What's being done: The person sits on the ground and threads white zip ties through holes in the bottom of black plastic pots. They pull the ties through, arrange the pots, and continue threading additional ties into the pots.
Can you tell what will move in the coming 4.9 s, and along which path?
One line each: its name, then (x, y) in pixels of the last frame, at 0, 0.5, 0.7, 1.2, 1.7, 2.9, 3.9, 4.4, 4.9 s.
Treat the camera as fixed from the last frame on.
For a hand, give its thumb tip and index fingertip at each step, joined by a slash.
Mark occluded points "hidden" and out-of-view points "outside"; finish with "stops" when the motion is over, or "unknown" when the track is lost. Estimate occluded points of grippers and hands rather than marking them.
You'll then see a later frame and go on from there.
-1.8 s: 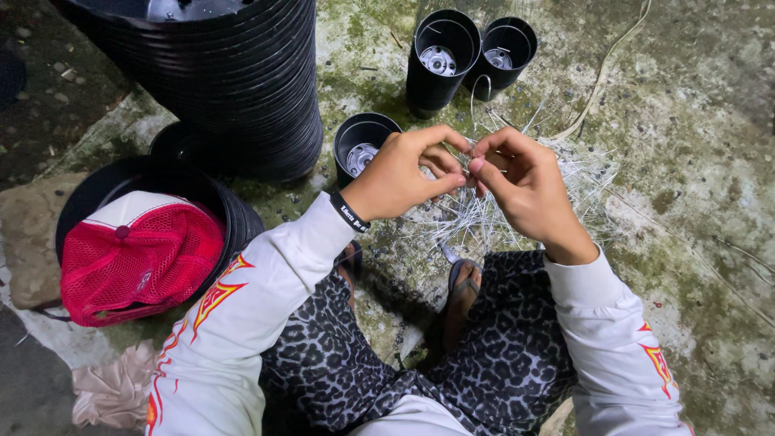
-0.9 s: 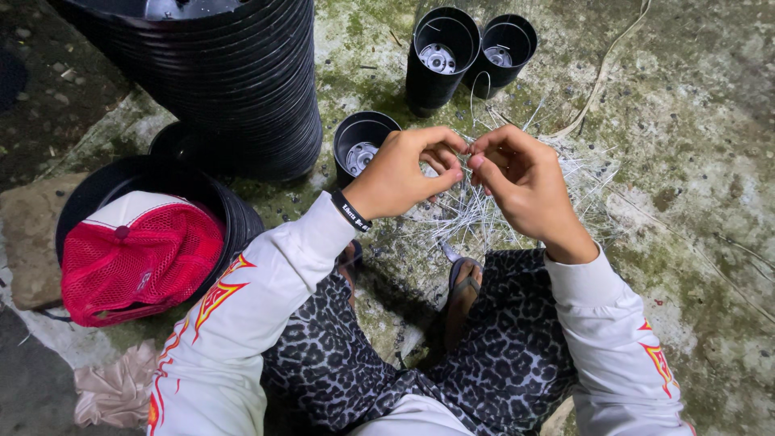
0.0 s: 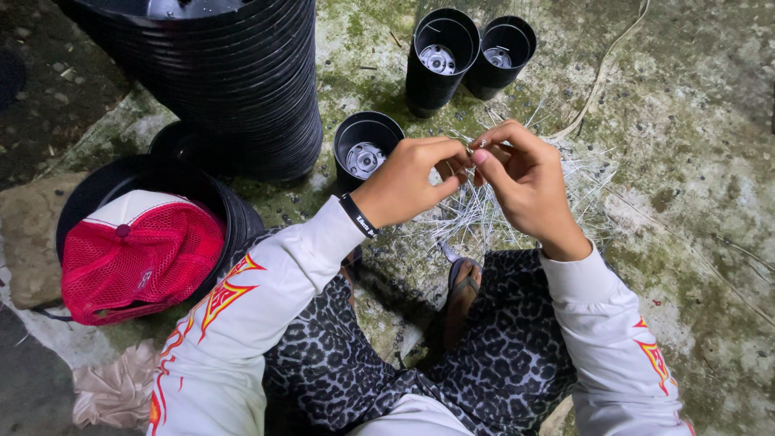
three-strand metal wire hanger: (472, 148) (475, 156) (475, 159) (481, 166) (481, 174) (486, 153) (517, 154) (515, 169) (510, 154)
left hand: (461, 179)/(468, 164) (466, 188)/(472, 177) (470, 192)/(476, 181) (468, 186)/(481, 183) (476, 207)/(476, 193) (471, 173)/(467, 172) (428, 189)/(437, 193) (413, 177)/(394, 192) (389, 162)/(369, 195)
right hand: (477, 155)/(477, 151) (484, 158)/(483, 152) (487, 158)/(485, 152) (492, 163)/(491, 159) (493, 171)/(490, 170) (496, 152)/(504, 151) (585, 122)/(585, 140) (647, 134)/(634, 142) (637, 126)/(623, 135)

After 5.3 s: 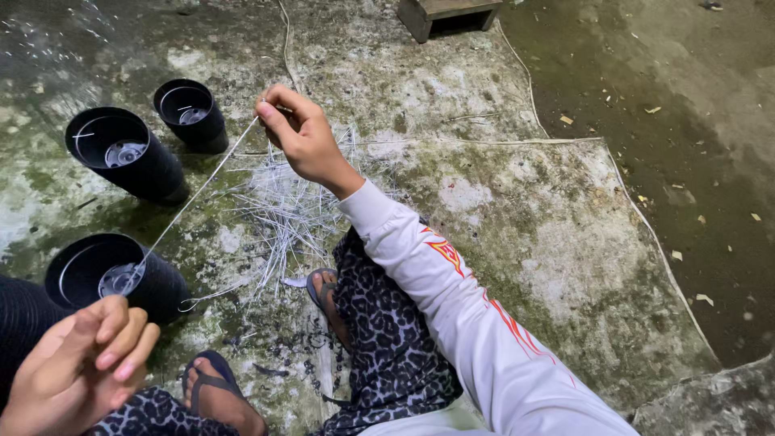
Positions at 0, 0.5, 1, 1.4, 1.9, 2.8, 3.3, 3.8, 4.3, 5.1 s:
three-strand metal wire hanger: (200, 191) (177, 202) (169, 198) (162, 226) (180, 193) (115, 220) (59, 234) (85, 227) (100, 255) (115, 249)
left hand: (85, 304)/(100, 345) (107, 313)/(88, 329) (103, 291)/(91, 303) (101, 273)/(93, 277) (119, 243)/(105, 248) (61, 232)/(67, 230) outside outside outside outside
right hand: (261, 109)/(264, 120) (232, 113)/(236, 129) (226, 124)/(225, 134) (213, 166)/(218, 169) (234, 136)/(243, 149) (217, 226)/(215, 229) (247, 226)/(257, 231) (269, 201)/(281, 209) (251, 289)/(258, 298) (261, 267)/(270, 266)

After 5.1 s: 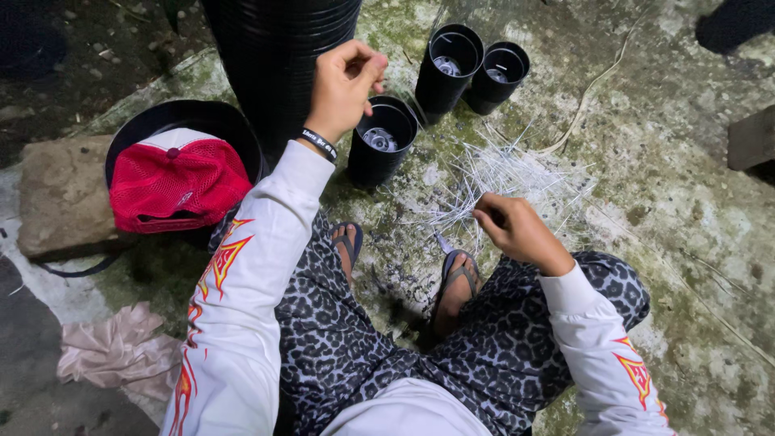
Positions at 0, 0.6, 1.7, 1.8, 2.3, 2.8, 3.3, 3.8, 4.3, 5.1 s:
three-strand metal wire hanger: (424, 121) (448, 123) (580, 78) (578, 74) (603, 68) (556, 71) (548, 86) (540, 81) (510, 93) (410, 132)
small black plastic pot: (384, 130) (384, 130) (386, 129) (388, 126) (414, 108) (459, 233) (474, 239) (458, 243) (458, 243) (449, 249)
left hand: (384, 59)/(383, 67) (434, 96)/(435, 98) (383, 150)/(385, 153) (386, 147)/(386, 154) (417, 138)/(418, 146) (468, 279)/(484, 259) (464, 293)/(472, 278) (402, 204)/(415, 196) (368, 201)/(379, 188) (384, 175)/(388, 168)
right hand: (473, 215)/(476, 220) (462, 211)/(465, 212) (573, 162)/(566, 163) (572, 160)/(565, 163) (609, 154)/(599, 158) (590, 185)/(580, 191) (583, 196)/(574, 203) (574, 190)/(566, 196) (542, 234)/(538, 231) (505, 266)/(504, 256)

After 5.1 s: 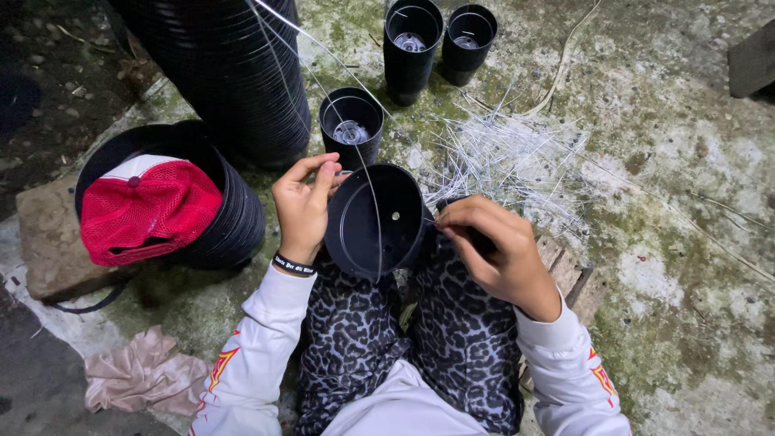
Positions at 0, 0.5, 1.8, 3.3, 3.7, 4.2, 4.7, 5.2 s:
three-strand metal wire hanger: (339, 115) (404, 123) (446, 90) (431, 73) (439, 65) (435, 70) (431, 90) (433, 104)
small black plastic pot: (375, 222) (389, 216) (410, 214) (410, 207) (408, 210) (414, 207) (416, 217) (421, 218)
left hand: (331, 164)/(336, 156) (341, 167)/(345, 158) (361, 162)/(365, 157) (359, 159)/(362, 152) (354, 161)/(360, 154) (350, 166)/(351, 166) (370, 208)/(368, 199) (374, 219)/(369, 211)
right hand: (452, 231)/(445, 221) (451, 208)/(450, 195) (443, 197)/(473, 170) (491, 188)/(517, 166) (316, 271)/(327, 219) (370, 229)/(366, 195) (423, 242)/(419, 224) (411, 237)/(415, 225)

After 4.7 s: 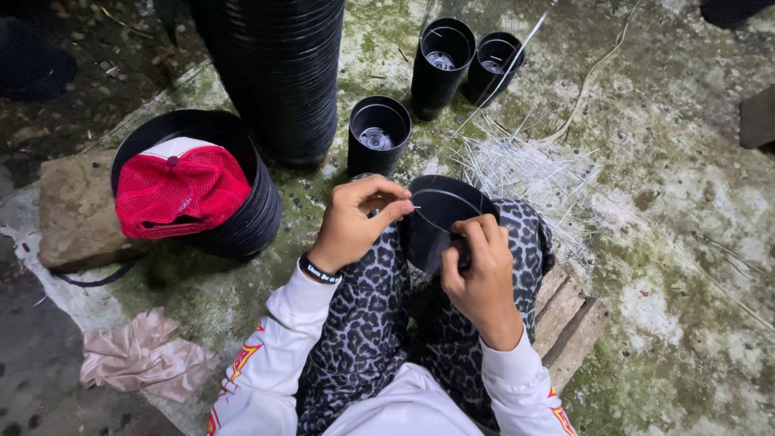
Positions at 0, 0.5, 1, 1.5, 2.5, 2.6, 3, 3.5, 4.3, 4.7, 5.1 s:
three-strand metal wire hanger: (484, 103) (485, 116) (473, 120) (481, 120) (484, 122) (483, 122) (480, 124) (477, 122) (476, 123) (467, 119) (436, 122)
left hand: (410, 207)/(408, 198) (413, 217)/(408, 209) (420, 221)/(414, 213) (440, 231)/(433, 221) (440, 225)/(434, 220) (439, 225)/(433, 220) (437, 228)/(432, 223) (438, 224)/(433, 220) (442, 240)/(432, 221) (436, 246)/(426, 236) (441, 242)/(434, 229)
right hand: (456, 245)/(455, 228) (445, 239)/(451, 228) (465, 231)/(469, 226) (466, 235)/(468, 227) (465, 233)/(467, 226) (464, 234)/(466, 226) (460, 233)/(463, 226) (461, 232)/(464, 225) (452, 242)/(454, 232) stops

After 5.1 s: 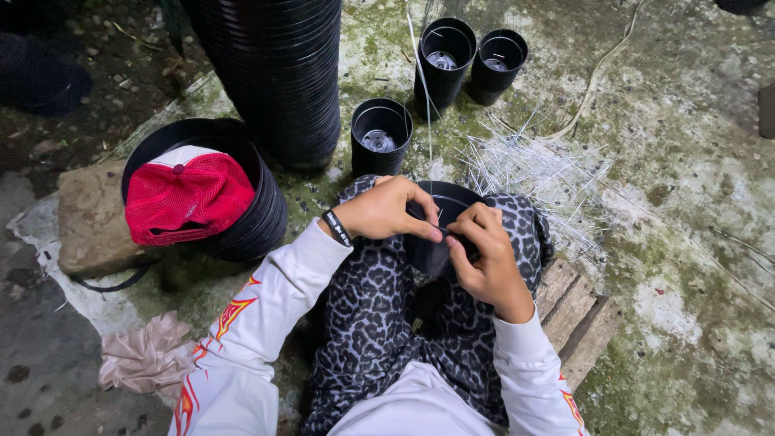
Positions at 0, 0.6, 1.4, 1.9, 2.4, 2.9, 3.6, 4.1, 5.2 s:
three-strand metal wire hanger: (430, 119) (452, 120) (443, 118) (440, 115) (441, 120) (431, 114) (418, 102) (449, 108) (527, 118)
small black plastic pot: (440, 225) (441, 225) (438, 228) (444, 229) (444, 230) (438, 214) (435, 202) (437, 193) (437, 200)
left hand: (437, 241)/(431, 227) (457, 246)/(442, 236) (463, 220)/(457, 219) (460, 218)/(453, 219) (441, 225)/(440, 225) (431, 258)/(424, 240) (439, 241)/(427, 229) (447, 240)/(436, 233) (463, 247)/(453, 253)
right hand: (448, 242)/(450, 231) (468, 243)/(459, 227) (459, 243)/(462, 243) (448, 257)/(444, 253) (457, 268)/(451, 252) (466, 256)/(472, 250) (473, 231)/(472, 219) (479, 221)/(482, 219) (480, 224)/(478, 205)

